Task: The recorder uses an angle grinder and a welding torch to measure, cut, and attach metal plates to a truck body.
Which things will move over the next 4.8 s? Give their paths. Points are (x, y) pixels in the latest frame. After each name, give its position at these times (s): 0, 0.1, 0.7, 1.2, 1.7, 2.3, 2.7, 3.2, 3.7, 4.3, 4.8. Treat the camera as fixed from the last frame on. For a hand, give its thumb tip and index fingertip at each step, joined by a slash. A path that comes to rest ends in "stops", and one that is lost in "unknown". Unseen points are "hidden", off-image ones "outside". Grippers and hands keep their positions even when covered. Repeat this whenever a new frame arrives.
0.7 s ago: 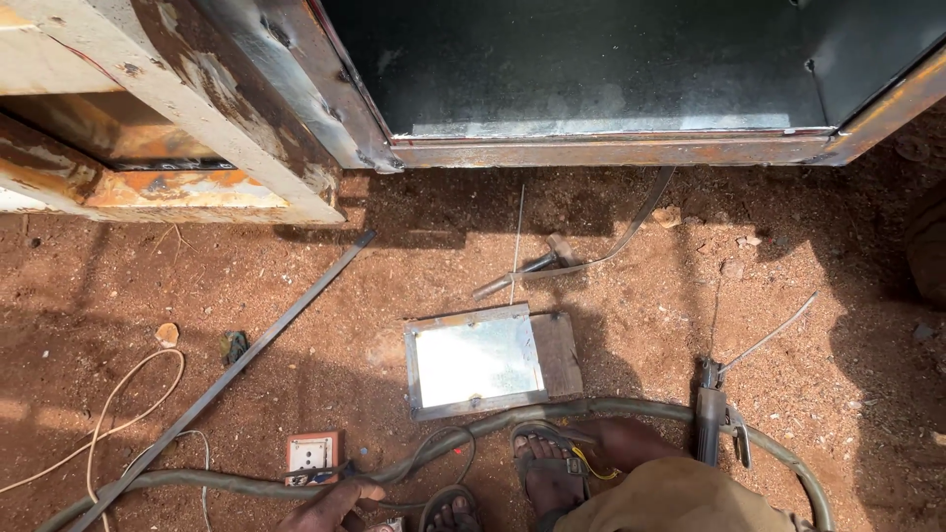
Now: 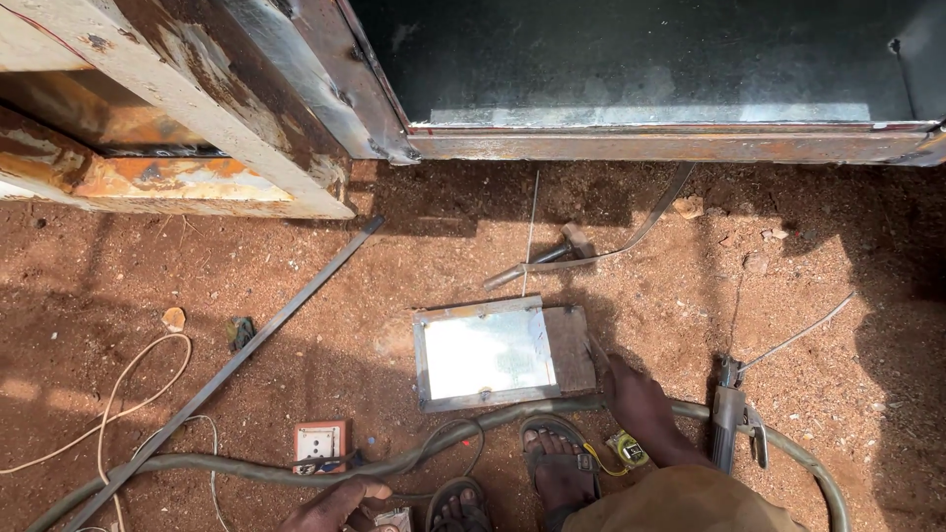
short flat steel strip: (602, 356) (594, 368) (589, 363) (562, 366) (546, 335) stops
left hand: (375, 506)/(379, 489) (376, 506)/(379, 490) (561, 366)/(539, 366) (562, 360)/(558, 364) (541, 337)/(536, 338) (552, 338)/(535, 331) (556, 344)/(535, 332) (554, 339)/(529, 339) (556, 335)/(538, 336) (550, 340)/(535, 341) (542, 339)/(536, 342)
right hand: (608, 375)/(610, 367) (609, 385)/(613, 382) (598, 390)/(570, 367) (568, 413)/(563, 414) (580, 427)/(574, 424) (574, 387)/(571, 361) (565, 382)/(562, 355) (568, 387)/(561, 362) stops

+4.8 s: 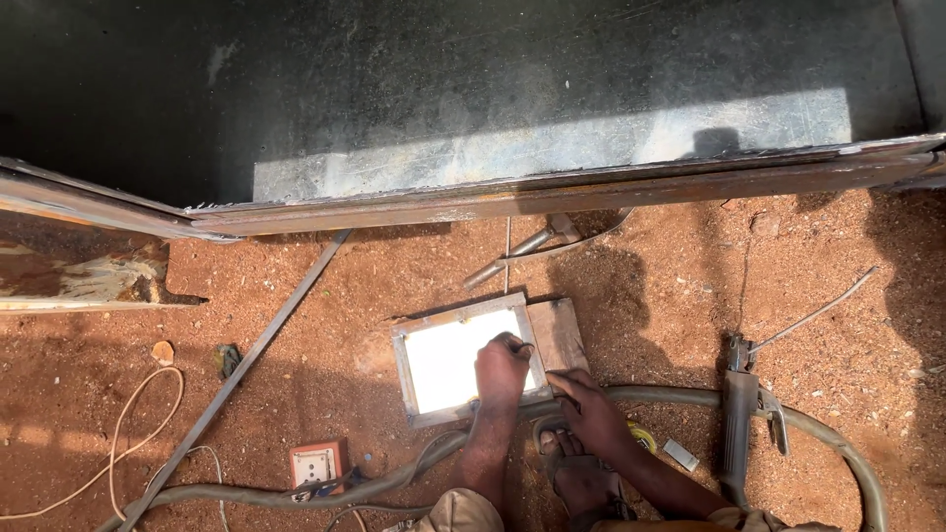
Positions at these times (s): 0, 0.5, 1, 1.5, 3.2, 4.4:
short flat steel strip: (532, 347) (532, 346) (536, 346) (550, 351) (575, 330) (575, 330)
left hand: (527, 350)/(522, 353) (527, 353)/(523, 349) (534, 351)/(527, 348) (549, 363)/(545, 351) unknown
right hand: (562, 402)/(549, 373) (561, 404)/(546, 373) (564, 404)/(549, 375) (574, 397)/(570, 376) (645, 448)/(624, 411) (713, 356)/(711, 343)

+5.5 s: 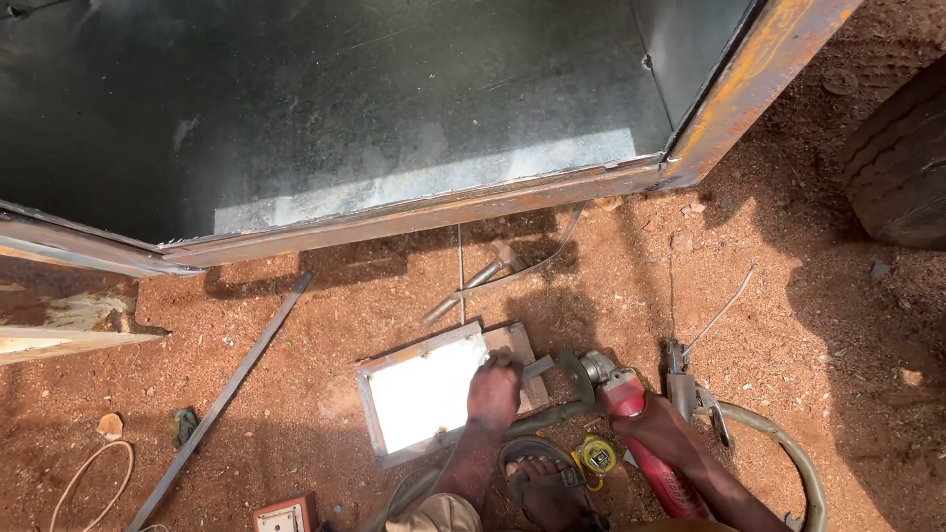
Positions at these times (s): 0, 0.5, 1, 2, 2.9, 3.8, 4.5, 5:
right hand: (616, 421)/(627, 426) (609, 422)/(615, 411) (604, 421)/(616, 404) stops

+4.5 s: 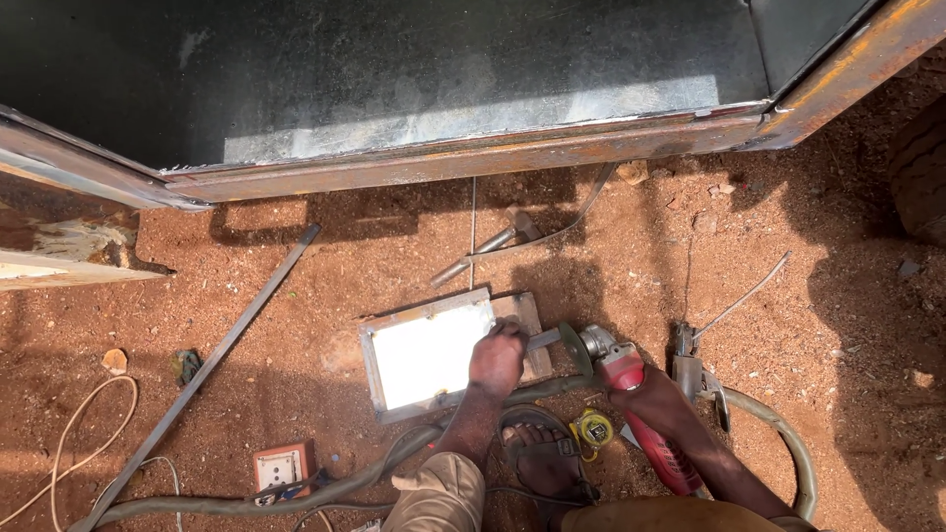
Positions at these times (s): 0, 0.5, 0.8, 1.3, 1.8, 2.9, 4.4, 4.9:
red angle grinder with green disc: (630, 384) (631, 384) (630, 383) (631, 383) (630, 382) (618, 370) (623, 379) (619, 365)
right hand: (613, 397)/(628, 377) (611, 396)/(624, 380) (611, 395)/(627, 378) (612, 394)/(633, 373) (611, 395)/(624, 377) (596, 379)/(609, 379) (602, 391)/(612, 382) (589, 382)/(609, 384)

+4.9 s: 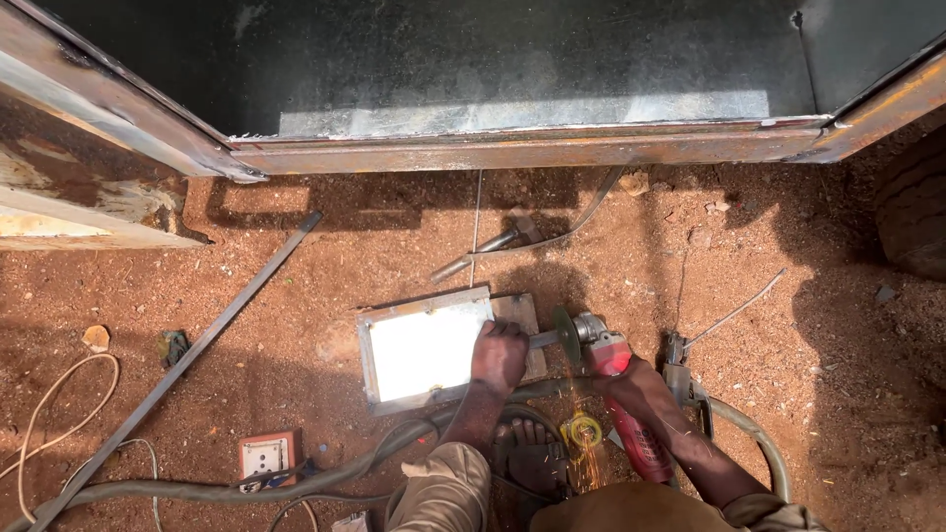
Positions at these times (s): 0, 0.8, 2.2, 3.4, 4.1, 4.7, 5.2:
red angle grinder with green disc: (615, 371) (614, 372) (618, 380) (632, 376) (609, 378) (612, 384) (616, 392)
right hand: (585, 386)/(603, 389) (594, 383)/(603, 387) (599, 392)/(610, 386) (615, 386)/(631, 376) (596, 404)/(635, 369) (599, 414)/(639, 384) (604, 414)/(632, 396)

